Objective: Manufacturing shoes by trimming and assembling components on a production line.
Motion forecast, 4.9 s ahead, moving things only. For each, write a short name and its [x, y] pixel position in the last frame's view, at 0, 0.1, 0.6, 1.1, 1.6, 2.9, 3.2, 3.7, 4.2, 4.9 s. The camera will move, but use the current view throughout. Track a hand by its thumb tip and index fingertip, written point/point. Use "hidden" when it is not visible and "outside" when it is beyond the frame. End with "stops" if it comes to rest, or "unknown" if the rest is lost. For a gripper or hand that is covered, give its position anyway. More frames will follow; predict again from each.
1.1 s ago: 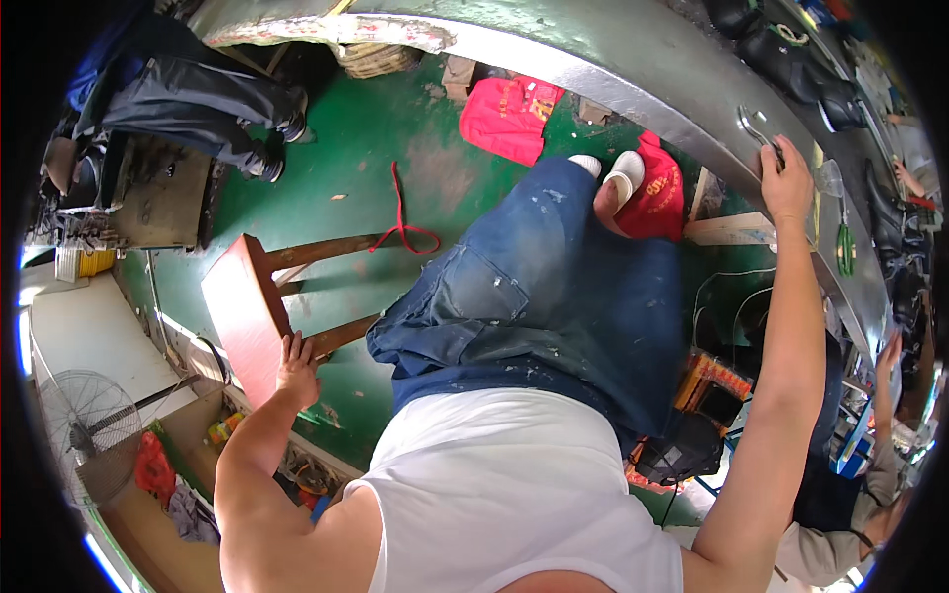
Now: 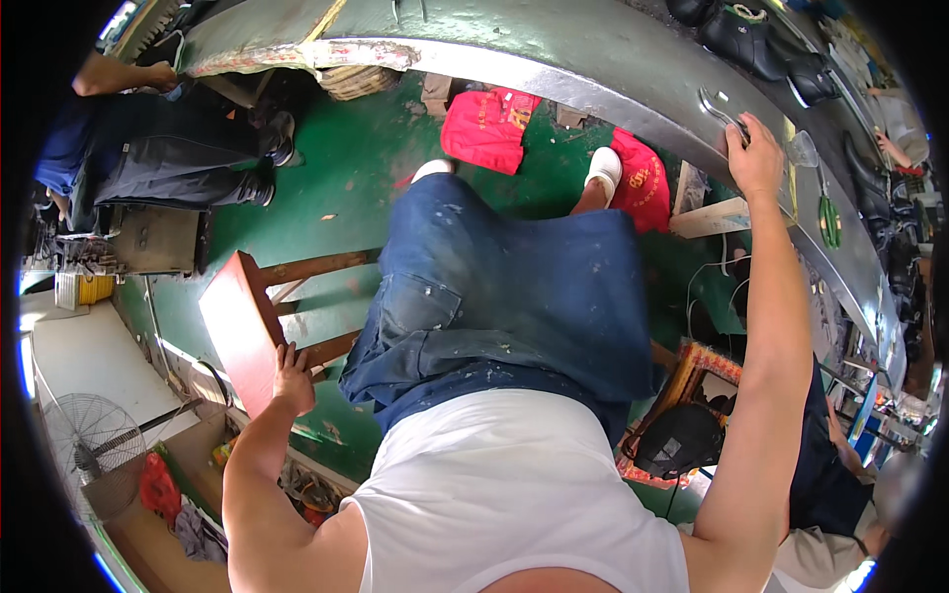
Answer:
left hand: [310, 390]/[306, 372] [309, 390]/[304, 371] [307, 394]/[301, 373] [308, 393]/[303, 373] [304, 393]/[298, 377] [306, 394]/[299, 368] [305, 398]/[300, 372] [306, 400]/[300, 385] [303, 396]/[298, 377] [349, 330]/[349, 326]

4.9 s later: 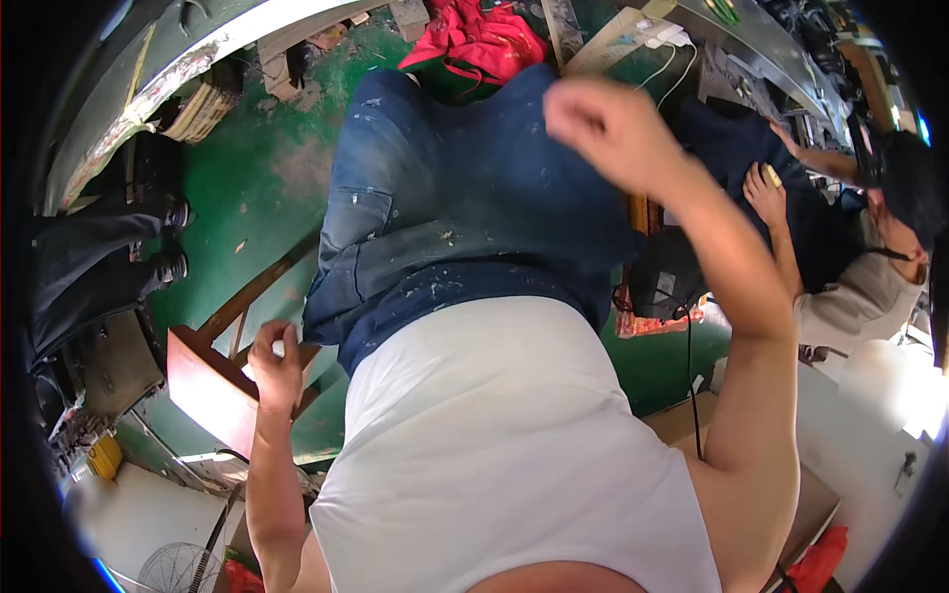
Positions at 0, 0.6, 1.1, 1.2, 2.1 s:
left hand: [289, 330]/[286, 326] [393, 320]/[394, 314] [389, 345]/[391, 334] [381, 350]/[381, 339] [375, 366]/[397, 355]
right hand: [556, 127]/[556, 115] [573, 317]/[577, 310] [595, 339]/[599, 331] [601, 338]/[599, 330] [609, 338]/[600, 328]

